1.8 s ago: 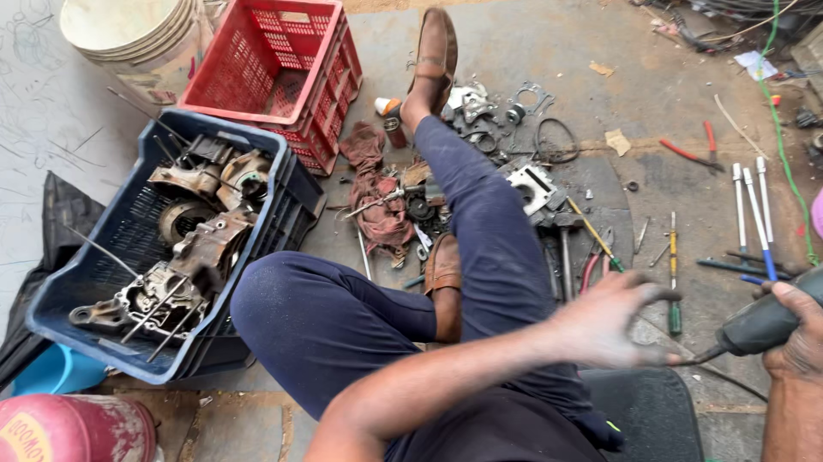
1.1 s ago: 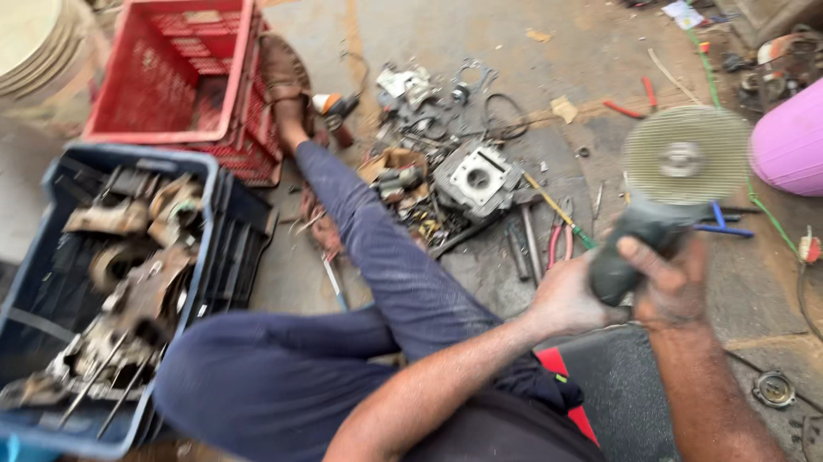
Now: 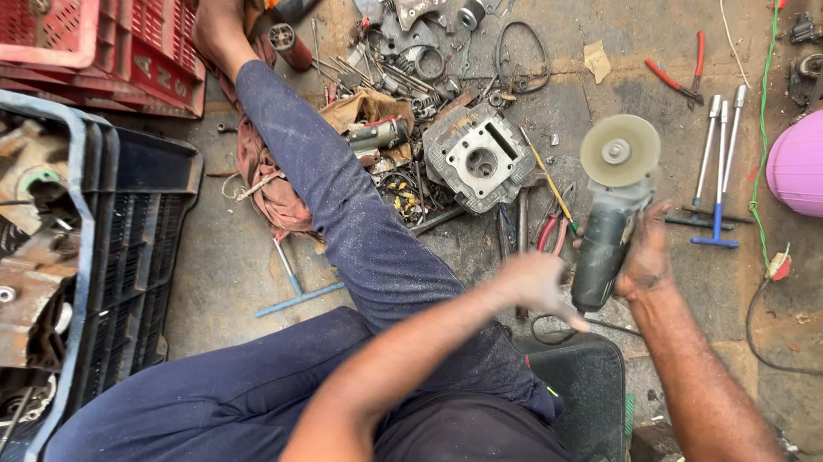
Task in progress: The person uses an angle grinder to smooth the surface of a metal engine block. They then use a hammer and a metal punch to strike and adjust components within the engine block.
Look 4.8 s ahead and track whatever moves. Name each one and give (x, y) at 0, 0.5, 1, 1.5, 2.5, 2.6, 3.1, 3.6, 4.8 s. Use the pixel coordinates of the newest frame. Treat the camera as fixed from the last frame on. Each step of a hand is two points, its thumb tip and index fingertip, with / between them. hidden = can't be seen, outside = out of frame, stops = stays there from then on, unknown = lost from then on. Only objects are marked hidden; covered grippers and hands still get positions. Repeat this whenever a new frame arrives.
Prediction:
angle grinder: (612, 212) (563, 186) (556, 189) (552, 190) (552, 191) (552, 191) (554, 191) (554, 191) (551, 182)
left hand: (578, 335)/(548, 289) (475, 215)/(442, 130) (466, 209)/(450, 133) (479, 218)/(445, 136) stops
right hand: (669, 202)/(599, 205) (546, 211)/(564, 180) (538, 206)/(563, 172) (536, 207)/(566, 175) (535, 207)/(569, 175) (535, 208)/(569, 175) (536, 209)/(573, 171) (537, 209)/(573, 174) (533, 207)/(568, 175)

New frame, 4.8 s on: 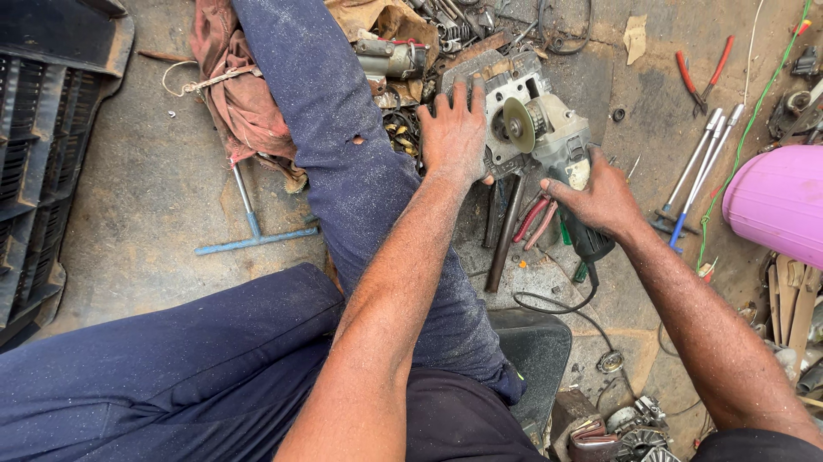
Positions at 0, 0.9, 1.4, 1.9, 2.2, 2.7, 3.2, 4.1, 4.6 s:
angle grinder: (566, 164) (566, 159) (565, 158) (567, 157) (566, 156) (568, 154) (570, 153) stops
left hand: (486, 192)/(472, 82) (487, 190)/(471, 76) (486, 189)/(470, 74) (470, 141)/(476, 70) (469, 148)/(474, 63) (471, 140)/(482, 71) (484, 187)/(475, 72) (492, 185)/(475, 73) (492, 183)/(474, 72)

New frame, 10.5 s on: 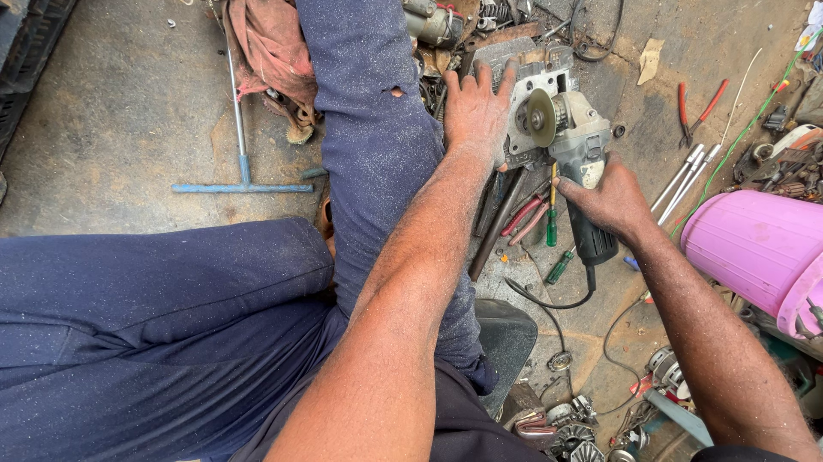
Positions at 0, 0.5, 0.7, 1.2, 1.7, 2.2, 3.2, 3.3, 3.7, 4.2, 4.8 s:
left hand: (495, 178)/(509, 58) (496, 179)/(509, 59) (496, 178)/(509, 60) (495, 178)/(510, 60) (496, 179)/(510, 59) (495, 179)/(509, 60) (496, 180)/(509, 59) (495, 179)/(510, 59) (494, 174)/(509, 60) (494, 141)/(512, 54) (492, 140)/(510, 53)

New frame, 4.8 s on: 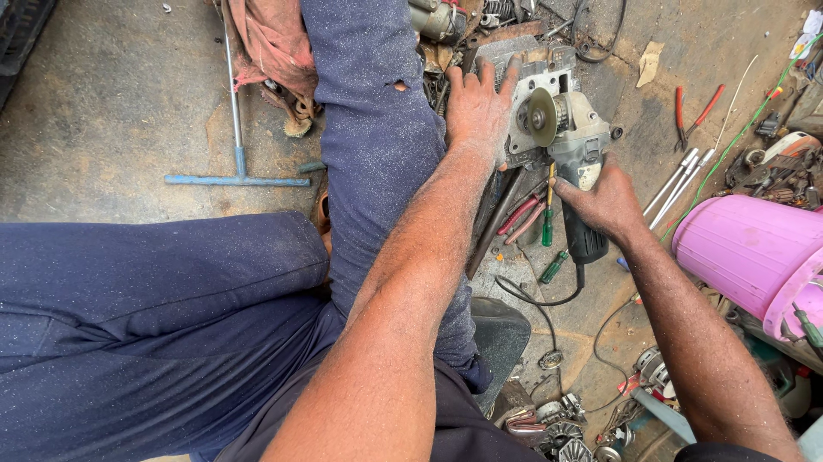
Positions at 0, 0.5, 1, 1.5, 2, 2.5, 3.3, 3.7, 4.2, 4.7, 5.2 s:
left hand: (492, 139)/(514, 51) (494, 160)/(512, 54) (495, 177)/(513, 54) (493, 152)/(512, 53) (496, 170)/(515, 51) (496, 170)/(513, 52) (495, 173)/(512, 54) (495, 177)/(511, 55) (493, 168)/(512, 54) (494, 176)/(513, 52) (496, 178)/(514, 55)

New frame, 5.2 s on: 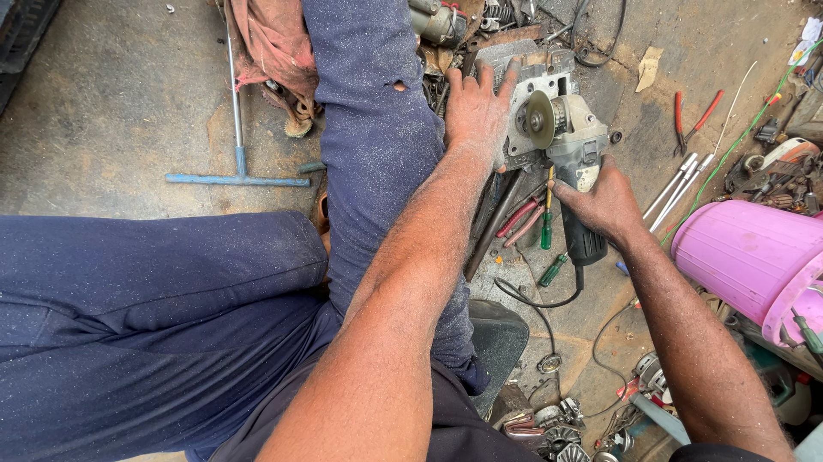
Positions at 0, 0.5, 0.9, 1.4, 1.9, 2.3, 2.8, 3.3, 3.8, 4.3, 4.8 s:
angle grinder: (576, 162) (576, 163) (576, 162) (581, 171) (570, 256) (567, 261) (582, 218) (580, 181) (572, 177) stops
left hand: (492, 181)/(511, 60) (493, 181)/(511, 59) (492, 179)/(511, 59) (490, 179)/(508, 57) (491, 179)/(501, 61) (491, 181)/(497, 63) (495, 181)/(497, 71) stops
right hand: (554, 188)/(588, 167) (555, 188)/(585, 164) (554, 188)/(585, 166) (560, 188)/(591, 165) (552, 269)/(567, 256) (550, 278)/(557, 263) (563, 231)/(589, 210) (564, 194)/(593, 178) (554, 189)/(584, 172) stops

